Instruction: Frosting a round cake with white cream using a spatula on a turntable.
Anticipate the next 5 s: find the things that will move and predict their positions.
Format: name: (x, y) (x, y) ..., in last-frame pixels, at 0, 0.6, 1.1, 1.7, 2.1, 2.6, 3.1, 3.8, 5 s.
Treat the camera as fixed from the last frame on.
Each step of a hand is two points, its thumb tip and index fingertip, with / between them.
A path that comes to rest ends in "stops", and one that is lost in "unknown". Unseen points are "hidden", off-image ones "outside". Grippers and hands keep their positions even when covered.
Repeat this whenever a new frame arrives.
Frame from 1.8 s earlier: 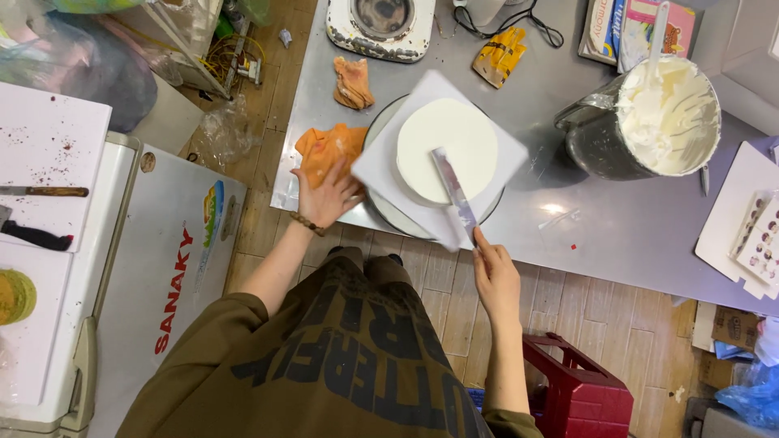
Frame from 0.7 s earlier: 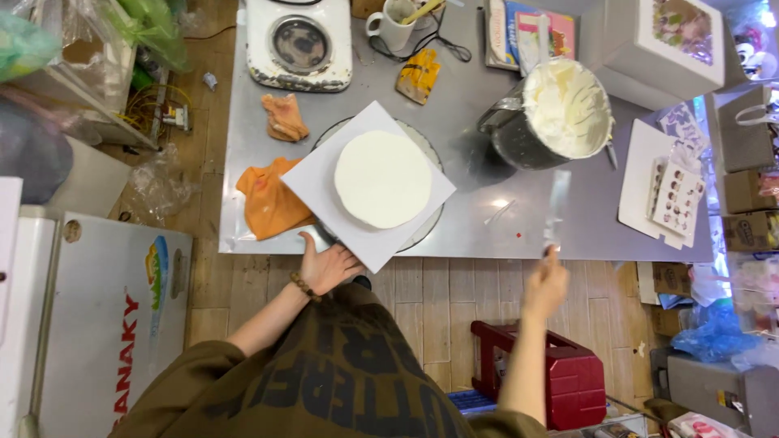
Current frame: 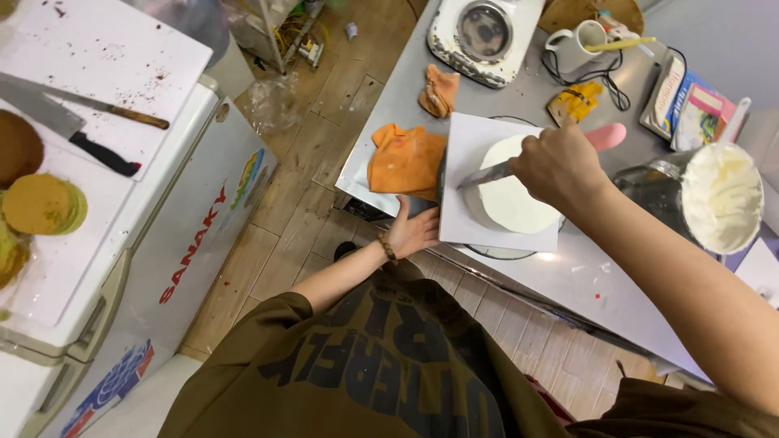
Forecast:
pink-handled icing spatula: (526, 163) (525, 178) (527, 187) (526, 194) (526, 193) (528, 195) (533, 200) (527, 200) (532, 215)
white frosted cake on square board: (517, 185) (524, 178) (528, 177) (529, 180) (524, 172) (524, 165) (531, 170) (525, 167) (518, 168)
left hand: (398, 194)/(446, 207) (411, 192)/(456, 209) (408, 178)/(453, 198) (389, 140)/(428, 145) (386, 138)/(431, 144) (389, 151)/(427, 150) (414, 169)/(455, 191) (380, 137)/(423, 131) (395, 151)/(442, 157)
right hand: (531, 169)/(539, 171) (535, 184)/(538, 186) (535, 189)/(537, 193) (532, 199)/(529, 199) (530, 196)/(508, 193) (531, 198)/(525, 198) (541, 205)/(547, 211) (533, 203)/(533, 204) (537, 220)/(542, 224)

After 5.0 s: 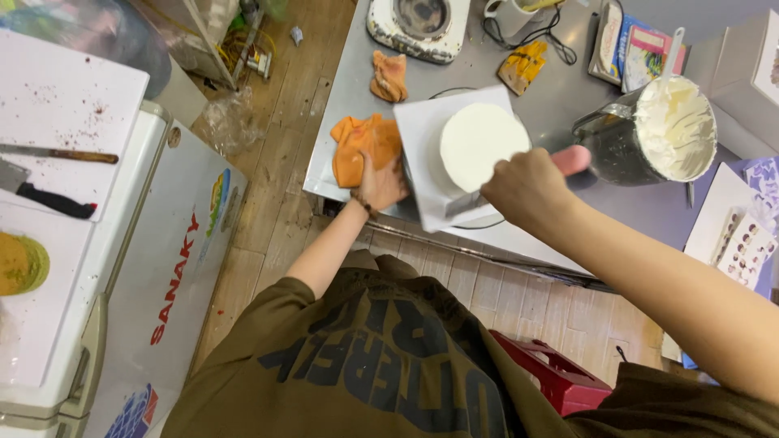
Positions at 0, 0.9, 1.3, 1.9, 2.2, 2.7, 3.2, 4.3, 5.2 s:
pink-handled icing spatula: (502, 190) (636, 231) (629, 238) (548, 179) (517, 201) (555, 196) (538, 182) (533, 175) (510, 192)
white frosted cake on square board: (483, 148) (461, 154) (475, 151) (479, 166) (480, 163) (482, 157) stops
round cake turntable: (467, 158) (460, 168) (474, 163) (472, 175) (471, 173) stops
left hand: (362, 148)/(408, 148) (403, 190)/(412, 190) (432, 223)/(440, 227) (402, 226)/(422, 215) (412, 231)/(437, 222) (383, 223)/(422, 212) (402, 232)/(441, 232) (355, 216)/(385, 190) (359, 218)/(391, 199)
right hand: (507, 193)/(512, 197) (616, 259)/(633, 244) (608, 274)/(631, 255) (563, 214)/(560, 195) (548, 231)/(541, 211) (565, 234)/(563, 215) (553, 221)/(548, 202) (548, 209)/(544, 190) (536, 222)/(529, 202)

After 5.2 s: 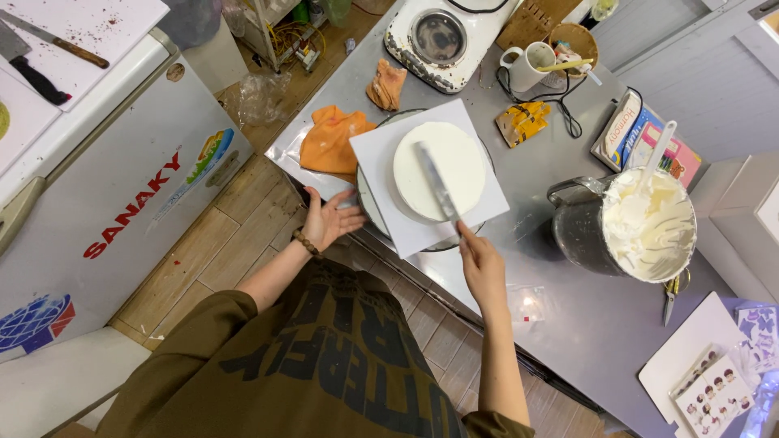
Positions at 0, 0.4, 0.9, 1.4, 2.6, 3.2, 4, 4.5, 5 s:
pink-handled icing spatula: (448, 204) (464, 199) (471, 199) (464, 201) (616, 337) (614, 341) (598, 342) (490, 244) (491, 240)
white frosted cake on square board: (439, 170) (438, 172) (438, 170) (442, 171) (431, 162) (427, 162) (423, 167) (425, 164) (436, 168)
left hand: (303, 187)/(350, 188) (298, 183)/(345, 180) (306, 190)/(352, 189) (306, 182)/(352, 180) (334, 171)/(354, 172) (327, 165)/(350, 164) (321, 165)/(351, 163) (331, 171)/(349, 167) (356, 194)/(351, 175)
right hand: (465, 241)/(465, 221) (473, 237)/(474, 217) (478, 237)/(478, 216) (477, 236)/(476, 215) (586, 347)/(610, 338) (613, 357)/(625, 355) (571, 360)/(591, 347) (470, 268)/(502, 254) (520, 312)/(545, 322)

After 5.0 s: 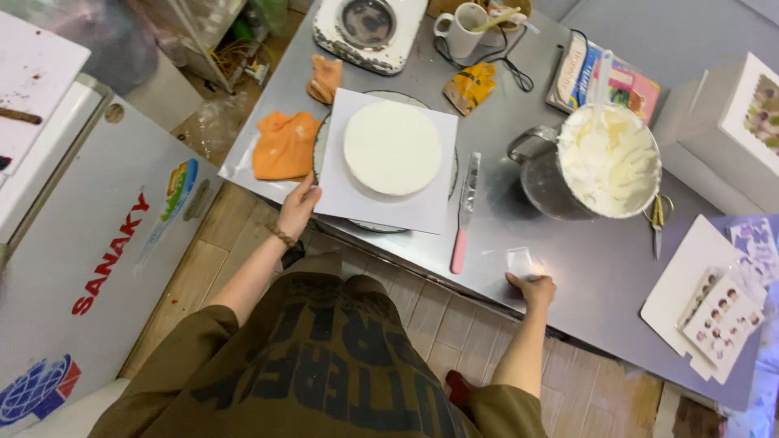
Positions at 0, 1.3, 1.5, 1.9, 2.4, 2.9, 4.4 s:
white frosted cake on square board: (392, 148) (395, 141) (395, 141) (395, 139) (396, 143) (392, 142) (406, 134)
round cake turntable: (386, 162) (385, 154) (384, 153) (386, 151) (385, 154) (384, 156) (399, 148)
clear plastic scraper sheet: (521, 264) (421, 208) (417, 208) (413, 207) (413, 205) (413, 212) (608, 247)
left hand: (317, 191)/(310, 173) (274, 185)/(318, 186) (284, 188)/(331, 192) (275, 186)/(325, 184) (299, 193)/(351, 199) (303, 195)/(357, 205) (348, 183)/(355, 181)
right hand: (509, 275)/(536, 279) (442, 195)/(442, 193) (438, 193)/(439, 192) (434, 194)/(434, 193) (435, 196)/(434, 195) (433, 200)/(434, 198) (597, 274)/(624, 267)

